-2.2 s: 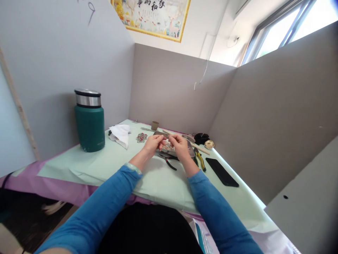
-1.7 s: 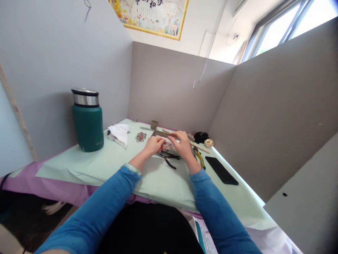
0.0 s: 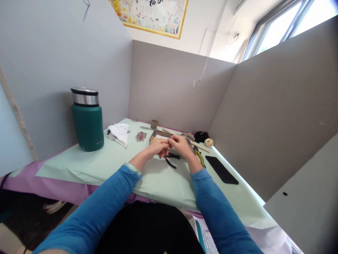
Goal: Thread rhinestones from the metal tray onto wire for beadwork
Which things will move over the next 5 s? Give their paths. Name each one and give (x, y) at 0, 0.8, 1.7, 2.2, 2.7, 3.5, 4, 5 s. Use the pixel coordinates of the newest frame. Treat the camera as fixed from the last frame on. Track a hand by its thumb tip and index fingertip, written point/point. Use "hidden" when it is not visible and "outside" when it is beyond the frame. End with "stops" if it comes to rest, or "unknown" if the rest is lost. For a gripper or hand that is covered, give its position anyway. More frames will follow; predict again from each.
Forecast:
wire beadwork piece with rhinestones: (168, 143) (168, 141) (162, 141) (163, 141) (164, 143) (168, 145) stops
left hand: (170, 145)/(171, 148) (165, 139)/(169, 143) (165, 136)/(167, 138) (165, 136)/(165, 139) (167, 140)/(168, 143) (170, 143)/(170, 146) stops
right hand: (170, 140)/(171, 144) (173, 134)/(168, 139) (161, 145)/(165, 152) (165, 142)/(167, 150) (172, 147)/(170, 150) (188, 139)/(183, 139) (183, 137)/(179, 137) (175, 145)/(176, 138)

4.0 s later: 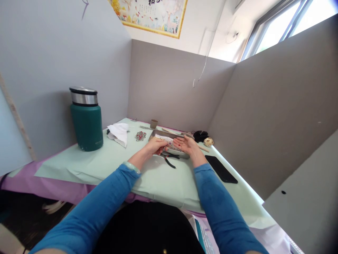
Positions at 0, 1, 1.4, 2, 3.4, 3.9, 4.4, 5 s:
right hand: (183, 136)/(178, 136) (174, 144)/(175, 137) (178, 137)/(179, 136) (180, 140)/(179, 137) (177, 140)/(178, 137) (172, 138)/(172, 138) stops

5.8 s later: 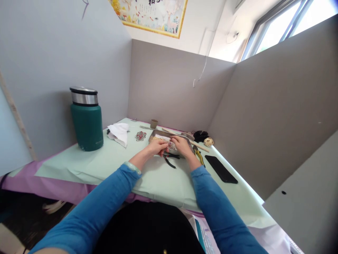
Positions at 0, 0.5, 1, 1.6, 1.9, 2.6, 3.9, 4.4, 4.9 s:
left hand: (170, 145)/(171, 147) (169, 144)/(169, 145) (168, 144)/(169, 143) (169, 144)/(169, 144) (170, 144)/(168, 145) (167, 138)/(164, 140) (167, 142)/(165, 148) (170, 148)/(168, 153) (174, 152)/(172, 157)
right hand: (173, 139)/(169, 139) (180, 167)/(178, 165) (181, 169)/(180, 172) (171, 140)/(168, 141) (170, 141)/(170, 142) (168, 142)/(166, 143) (170, 139)/(171, 141) (174, 137)/(171, 140) (172, 143)/(171, 145)

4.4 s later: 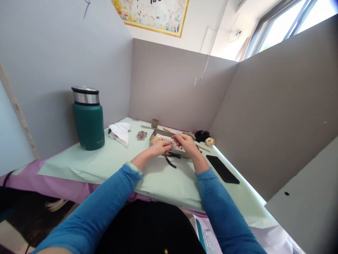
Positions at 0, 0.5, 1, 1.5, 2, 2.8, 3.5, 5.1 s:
wire beadwork piece with rhinestones: (171, 143) (171, 146) (173, 142) (166, 139) (170, 143) (169, 141) (167, 139) (164, 142)
left hand: (171, 148)/(169, 153) (175, 151)/(173, 156) (173, 143)/(171, 148) (165, 137)/(165, 142) (169, 145)/(168, 150) (170, 140)/(171, 145) (166, 135)/(167, 138) (167, 139)/(168, 143)
right hand: (175, 136)/(172, 140) (173, 143)/(172, 144) (176, 136)/(175, 140) (169, 140)/(167, 141) (174, 139)/(173, 142) (172, 140)/(168, 138) (171, 137)/(170, 142) unknown

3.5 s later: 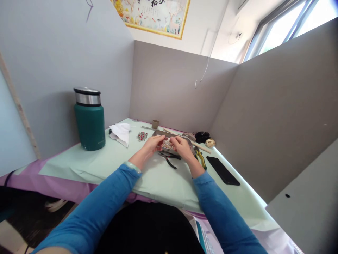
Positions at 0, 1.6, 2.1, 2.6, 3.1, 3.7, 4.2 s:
wire beadwork piece with rhinestones: (167, 140) (164, 143) (165, 144) (165, 143) (169, 145) stops
left hand: (166, 136)/(167, 139) (167, 140)/(168, 144) (167, 141)/(168, 144) (166, 138)/(169, 144) (171, 145)/(170, 149) stops

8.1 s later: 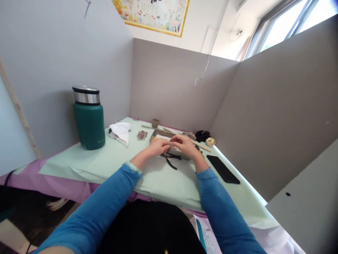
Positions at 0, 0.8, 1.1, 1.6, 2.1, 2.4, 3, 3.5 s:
wire beadwork piece with rhinestones: (170, 143) (173, 145) (174, 142) (166, 138) (168, 138) (170, 141) (168, 138) (168, 139)
left hand: (169, 146)/(167, 152) (173, 149)/(170, 155) (174, 146)/(171, 151) (166, 135)/(166, 139) (167, 137)/(167, 140) (169, 143)/(167, 149) (167, 137)/(168, 140) (168, 138)/(169, 139)
right hand: (172, 142)/(171, 142) (174, 142)/(176, 144) (175, 140)/(175, 142) (169, 138)/(167, 139) (172, 136)/(170, 137) (172, 138)/(171, 140) (173, 135)/(172, 139) (171, 138)/(171, 142)

